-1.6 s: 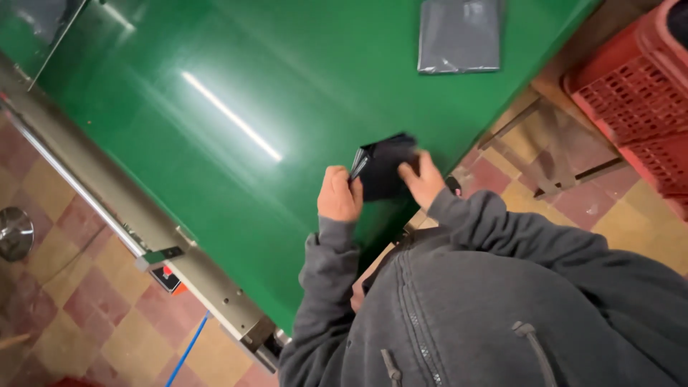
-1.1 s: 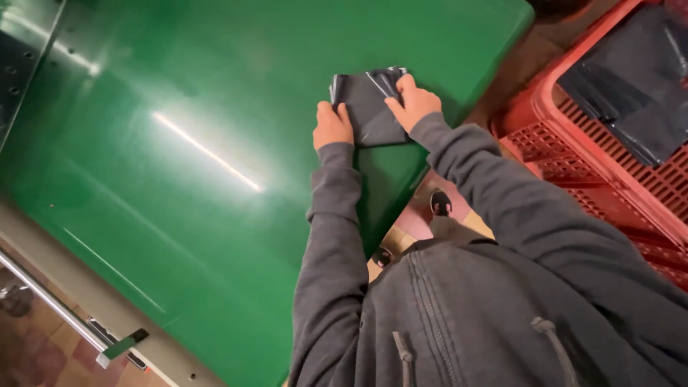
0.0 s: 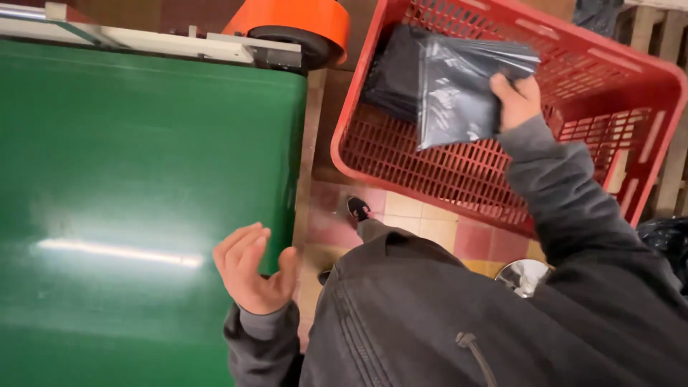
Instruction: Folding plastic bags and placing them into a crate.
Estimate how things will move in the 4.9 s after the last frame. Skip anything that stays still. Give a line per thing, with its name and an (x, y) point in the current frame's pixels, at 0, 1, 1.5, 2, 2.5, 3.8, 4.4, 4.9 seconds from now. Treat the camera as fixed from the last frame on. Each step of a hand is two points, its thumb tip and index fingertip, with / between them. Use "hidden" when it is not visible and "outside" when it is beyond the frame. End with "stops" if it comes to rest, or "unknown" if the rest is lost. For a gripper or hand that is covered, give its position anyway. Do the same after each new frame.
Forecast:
dark gray plastic bag: (473, 91) (402, 127) stops
dark gray plastic bag: hidden hidden hidden hidden hidden (200, 241) (99, 356) (156, 248)
left hand: (288, 245)/(264, 238) (282, 281)/(272, 278) outside outside outside (284, 270)/(260, 260) (206, 372)/(199, 363) (155, 278)/(158, 280)

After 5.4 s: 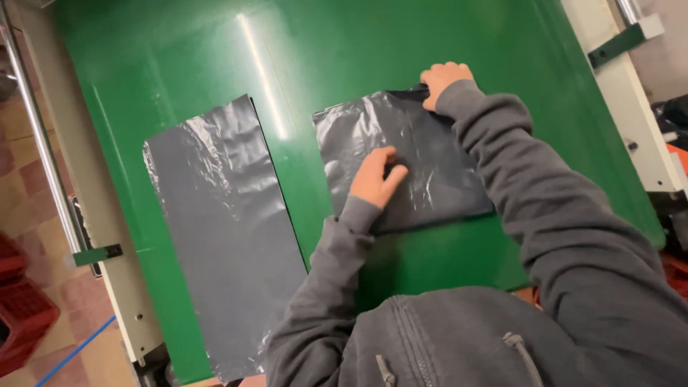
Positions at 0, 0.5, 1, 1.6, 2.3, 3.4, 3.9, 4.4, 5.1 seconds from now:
dark gray plastic bag: (406, 161) (399, 187) (400, 206) (420, 218) (406, 269) stops
dark gray plastic bag: (224, 236) (224, 236) (224, 236) (224, 236) (231, 295) (197, 314) (255, 222) (233, 238) (285, 221)
left hand: (392, 167)/(388, 153) (328, 188)/(318, 177) (394, 250)/(383, 247) (393, 221)/(379, 209) (271, 345)/(231, 302) outside (194, 214)/(187, 208) (138, 282)/(134, 279) (97, 242)/(94, 236)
right hand: (430, 104)/(428, 87) (469, 188)/(456, 186) (395, 256)/(387, 241) (452, 226)/(460, 217) (307, 335)/(292, 312) (313, 373)/(314, 361) (271, 177)/(268, 167) (281, 170)/(273, 148) (294, 171)/(292, 154)

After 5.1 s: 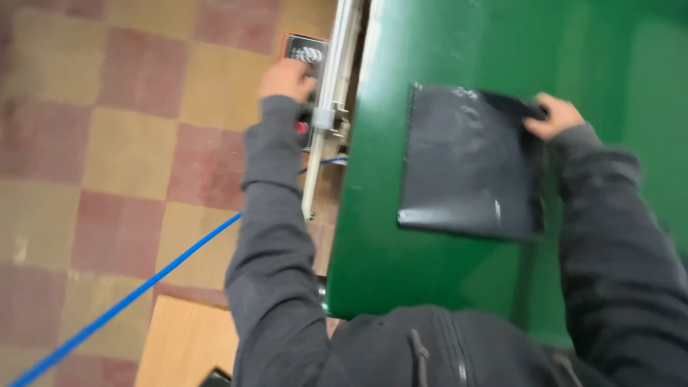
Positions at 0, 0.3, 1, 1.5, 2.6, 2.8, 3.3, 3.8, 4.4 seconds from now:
dark gray plastic bag: (473, 161) (477, 163) (490, 192) (475, 212) (604, 279) (628, 274) (589, 240) (597, 249) outside
left hand: (308, 80)/(304, 72) (293, 54)/(283, 35) (481, 197)/(482, 164) (420, 253)/(411, 246) (569, 237)/(556, 234) (559, 230)/(549, 226) (553, 215)/(546, 213) (587, 224)/(566, 205) outside
right hand: (530, 120)/(534, 103) (549, 129)/(549, 119) (488, 208)/(504, 178) (426, 259)/(431, 231) (618, 288)/(624, 288) (664, 307)/(676, 306) (609, 245)/(616, 243) (598, 248)/(641, 242) outside

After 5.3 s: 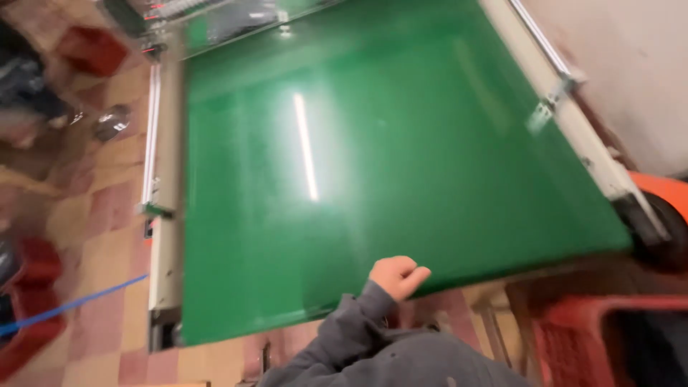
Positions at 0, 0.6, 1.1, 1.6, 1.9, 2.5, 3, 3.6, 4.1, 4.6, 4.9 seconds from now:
dark gray plastic bag: hidden (166, 20) (166, 20) (166, 20) (166, 20) (474, 227) (463, 238) (419, 208) (416, 211) (425, 215) (427, 223)
left hand: (424, 272)/(403, 283) (315, 293)/(306, 312) (317, 287)/(315, 288) (332, 294)/(324, 288) (336, 286)/(328, 281) (353, 269)/(340, 241) (456, 295)/(461, 281) (358, 186)/(359, 198) (363, 257)/(352, 238) (422, 223)/(419, 194) (404, 205)/(409, 192)

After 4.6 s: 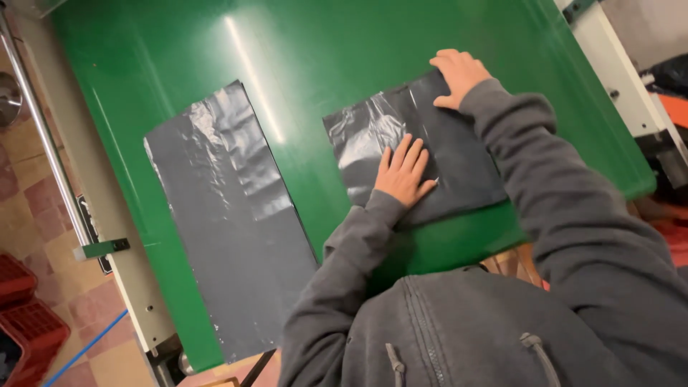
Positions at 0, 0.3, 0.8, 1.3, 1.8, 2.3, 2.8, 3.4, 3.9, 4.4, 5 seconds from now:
dark gray plastic bag: (417, 151) (420, 157) (422, 185) (443, 184) (470, 179) (472, 179) (474, 170) stops
dark gray plastic bag: (228, 220) (228, 220) (228, 220) (228, 220) (228, 220) (228, 220) (245, 297) (241, 265) (248, 211) (241, 191) (238, 187)
left hand: (432, 183)/(423, 150) (407, 165)/(408, 146) (349, 191)/(352, 183) (421, 241)/(419, 238) (444, 178)/(426, 184) (429, 190)/(415, 181) (297, 340)/(259, 300) (261, 318)/(263, 307) (199, 210)/(203, 206) (196, 199)/(189, 200) (199, 183)/(235, 175)
right hand: (441, 101)/(436, 61) (438, 104)/(437, 86) (493, 192)/(478, 188) (425, 242)/(418, 220) (493, 193)/(491, 184) (425, 214)/(421, 181) (369, 316)/(347, 263) (346, 294)/(337, 292) (299, 170)/(297, 158) (262, 139)/(256, 120) (258, 140)/(252, 131)

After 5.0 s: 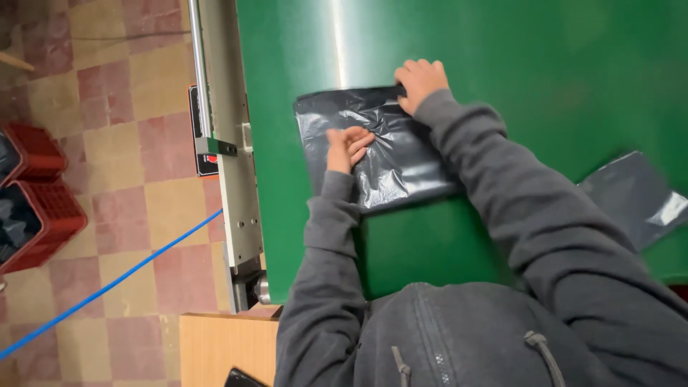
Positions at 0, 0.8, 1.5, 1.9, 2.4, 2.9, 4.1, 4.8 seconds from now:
dark gray plastic bag: (378, 148) (397, 173) (413, 185) (517, 207) (602, 189) (567, 183) outside outside
left hand: (326, 129)/(361, 129) (362, 224)/(354, 222) (395, 186)/(378, 181) (513, 222)/(520, 216) (616, 181)/(598, 178) (595, 186)/(579, 173) outside outside
right hand: (404, 97)/(402, 84) (394, 228)/(380, 208) (440, 201)/(439, 195) (541, 230)/(569, 220) (663, 221)/outside (632, 219)/outside outside outside

